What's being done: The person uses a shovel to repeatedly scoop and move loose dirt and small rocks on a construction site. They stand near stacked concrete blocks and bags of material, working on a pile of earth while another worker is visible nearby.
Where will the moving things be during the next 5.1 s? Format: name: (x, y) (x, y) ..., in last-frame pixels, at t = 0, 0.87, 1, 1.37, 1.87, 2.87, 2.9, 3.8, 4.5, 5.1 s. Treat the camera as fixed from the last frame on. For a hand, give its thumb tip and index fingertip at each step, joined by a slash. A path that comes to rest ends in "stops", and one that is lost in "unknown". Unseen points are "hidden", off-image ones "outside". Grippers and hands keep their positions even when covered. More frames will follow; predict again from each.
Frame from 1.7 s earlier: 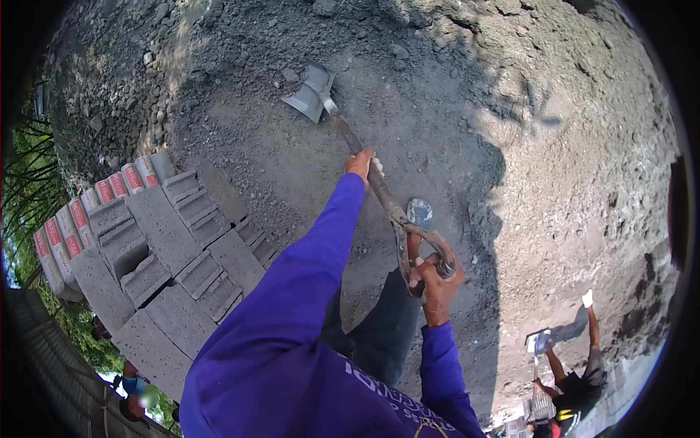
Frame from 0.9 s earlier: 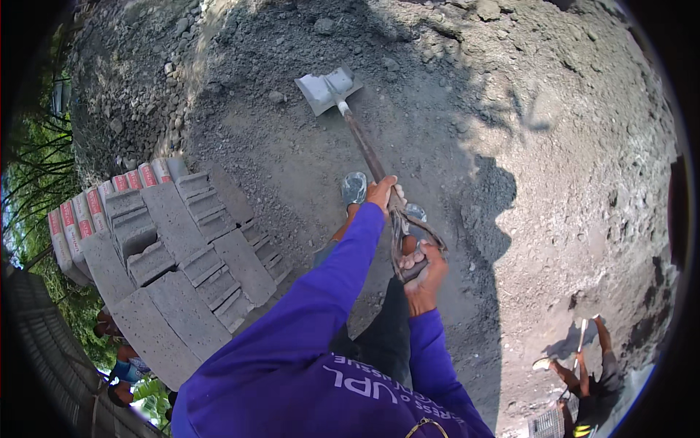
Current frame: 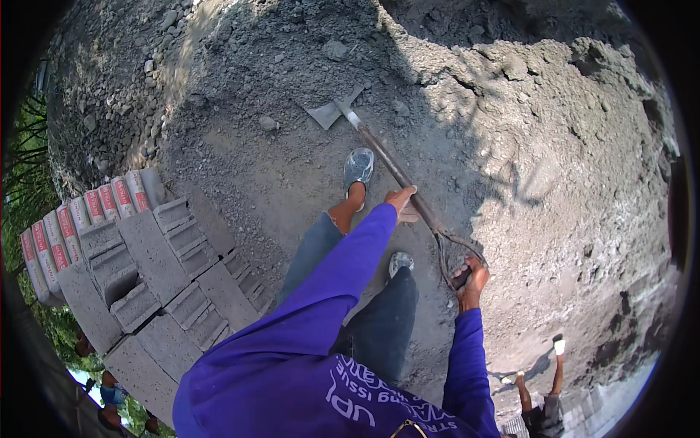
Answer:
metal shovel with D-handle: (385, 160) (388, 291) (383, 341) (383, 266) (364, 210) (346, 139) (347, 142) (369, 256) (305, 421) (374, 380)
left hand: (416, 183)/(411, 191) (344, 257)/(345, 263) (339, 307)/(339, 313) (403, 258)/(402, 260) (389, 220)/(388, 224) (335, 116)/(335, 123) (337, 119)/(337, 125) (352, 222)/(359, 227) (305, 388)/(310, 389) (380, 311)/(382, 310)
right hand: (471, 255)/(468, 256) (502, 326)/(510, 319) (486, 357)/(494, 350) (502, 363)/(503, 348) (432, 295)/(435, 284) (448, 222)/(448, 223) (450, 225)/(450, 225) (561, 306)/(565, 305) outside outside

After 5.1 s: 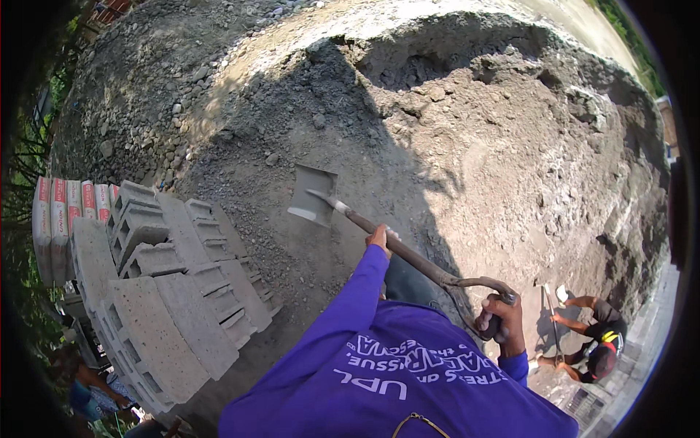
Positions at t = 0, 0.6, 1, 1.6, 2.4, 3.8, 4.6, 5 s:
metal shovel with D-handle: (394, 244) (401, 109) (393, 81) (393, 114) (388, 139) (368, 360) (425, 175) (417, 124)
left hand: (383, 223)/(384, 228) (415, 132)/(415, 138) (408, 103)/(410, 107) (379, 133)/(381, 149) (384, 125)/(382, 130) (358, 359)/(352, 358) (431, 187)/(428, 192) (428, 152)/(427, 158)
right hand: (486, 304)/(482, 286) (450, 152)/(446, 157) (438, 109)/(434, 108) (448, 183)/(446, 185) (435, 208)/(436, 209) (402, 355)/(395, 344) (487, 250)/(485, 258) (463, 160)/(461, 164)

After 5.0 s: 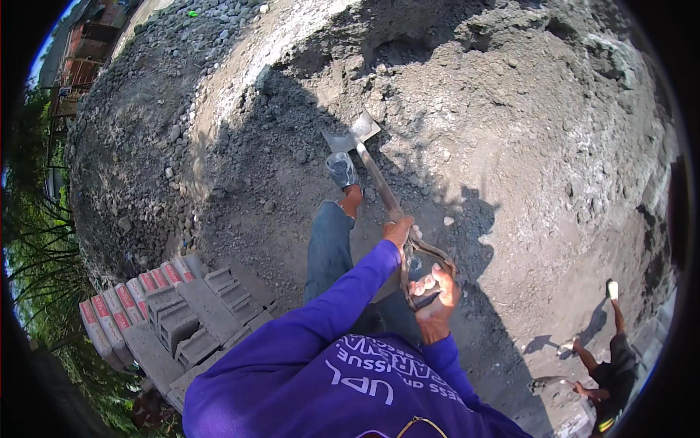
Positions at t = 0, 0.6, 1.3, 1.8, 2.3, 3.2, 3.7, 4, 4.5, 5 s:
metal shovel with D-handle: (384, 193) (375, 167) (386, 190) (413, 254) (376, 360) (394, 331) (406, 216) (395, 163) (387, 178) (393, 191)
left hand: (409, 212)/(410, 216) (379, 183)/(378, 195) (382, 167)/(382, 171) (414, 238)/(416, 241) (365, 351)/(369, 352) (408, 305)/(410, 306) (424, 232)/(423, 235) (413, 192)/(415, 196) (393, 182)/(385, 195) (396, 166)/(394, 170)
right hand: (437, 261)/(434, 267) (418, 240)/(417, 244) (455, 275)/(452, 275) (546, 306)/(545, 313) (411, 315)/(415, 314) (465, 420)/(469, 412) (447, 284)/(444, 287) (432, 235)/(433, 229) (418, 269)/(420, 267) (439, 287)/(437, 286)

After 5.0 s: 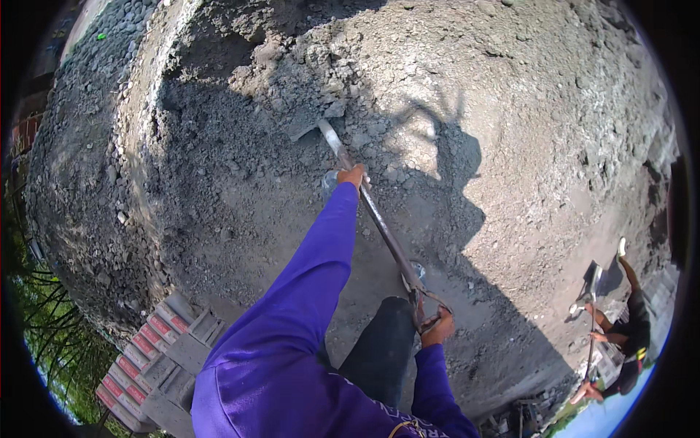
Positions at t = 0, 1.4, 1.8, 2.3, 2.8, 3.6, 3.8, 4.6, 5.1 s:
metal shovel with D-handle: (365, 199) outside (399, 404) (388, 300) (353, 208) (369, 189) (369, 201) (430, 335) outside
left hand: (362, 162)/(361, 168) (384, 399)/(391, 399) (390, 351)/(395, 346) (416, 284)/(417, 284) (394, 214)/(396, 215) (358, 157)/(361, 165) (357, 175)/(360, 181) (408, 320)/(412, 317) (386, 407)/(388, 402)
right hand: (443, 310)/(440, 308) outside outside (469, 374)/(467, 378) (448, 296)/(450, 272) (481, 269)/(478, 268) (491, 277)/(488, 279) (585, 311)/(586, 312) outside

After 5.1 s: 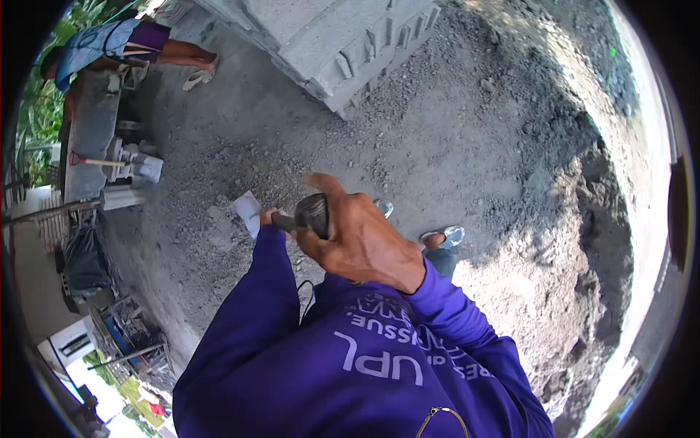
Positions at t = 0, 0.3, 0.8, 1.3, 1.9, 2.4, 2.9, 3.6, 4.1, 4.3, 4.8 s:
metal shovel with D-handle: (284, 221) (394, 217) (495, 275) (544, 267) (542, 248) (516, 237) (512, 245) (420, 279) (264, 226) (387, 243) (449, 244)
left hand: (276, 203)/(281, 206) (378, 200)/(379, 205) (479, 274)/(474, 273) (521, 270)/(513, 268) (525, 262)/(513, 256) (524, 230)/(520, 228) (519, 236)/(516, 234) (404, 241)/(402, 245) (308, 215)/(307, 219) (369, 211)/(365, 214) (445, 234)/(438, 231)
right hand: (320, 235)/(326, 189) (451, 262)/(460, 234) (421, 371)/(414, 373) (530, 305)/(526, 302) (522, 285)/(520, 286) (476, 291)/(474, 289) (455, 324)/(454, 324) (485, 352)/(484, 354) (316, 307)/(321, 282) (449, 319)/(463, 302) (405, 336)/(408, 335)

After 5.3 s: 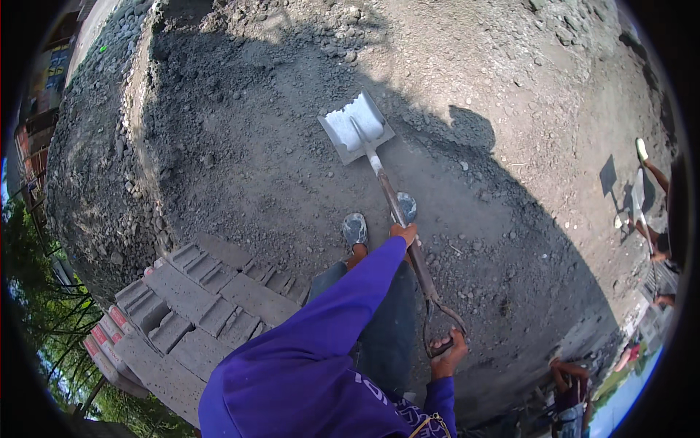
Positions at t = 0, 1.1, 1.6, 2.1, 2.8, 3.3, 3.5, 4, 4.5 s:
metal shovel with D-handle: (397, 214) (339, 93) (335, 104) (340, 81) (418, 261) (401, 386) (402, 319) (386, 153) (359, 129)
left hand: (405, 215)/(401, 220) (353, 99)/(347, 113) (330, 81)/(330, 87) (313, 54)/(314, 59) (385, 263)/(392, 262) (404, 348)/(405, 338) (384, 285)/(390, 280) (407, 149)/(407, 156) (393, 146)/(394, 153)
right hand: (456, 324)/(456, 326) (411, 173)/(409, 178) (423, 200)/(420, 199) (501, 162)/(499, 165) (551, 117)/(559, 120) outside (436, 402)/(411, 368) (501, 251)/(503, 242) (458, 210)/(458, 209)

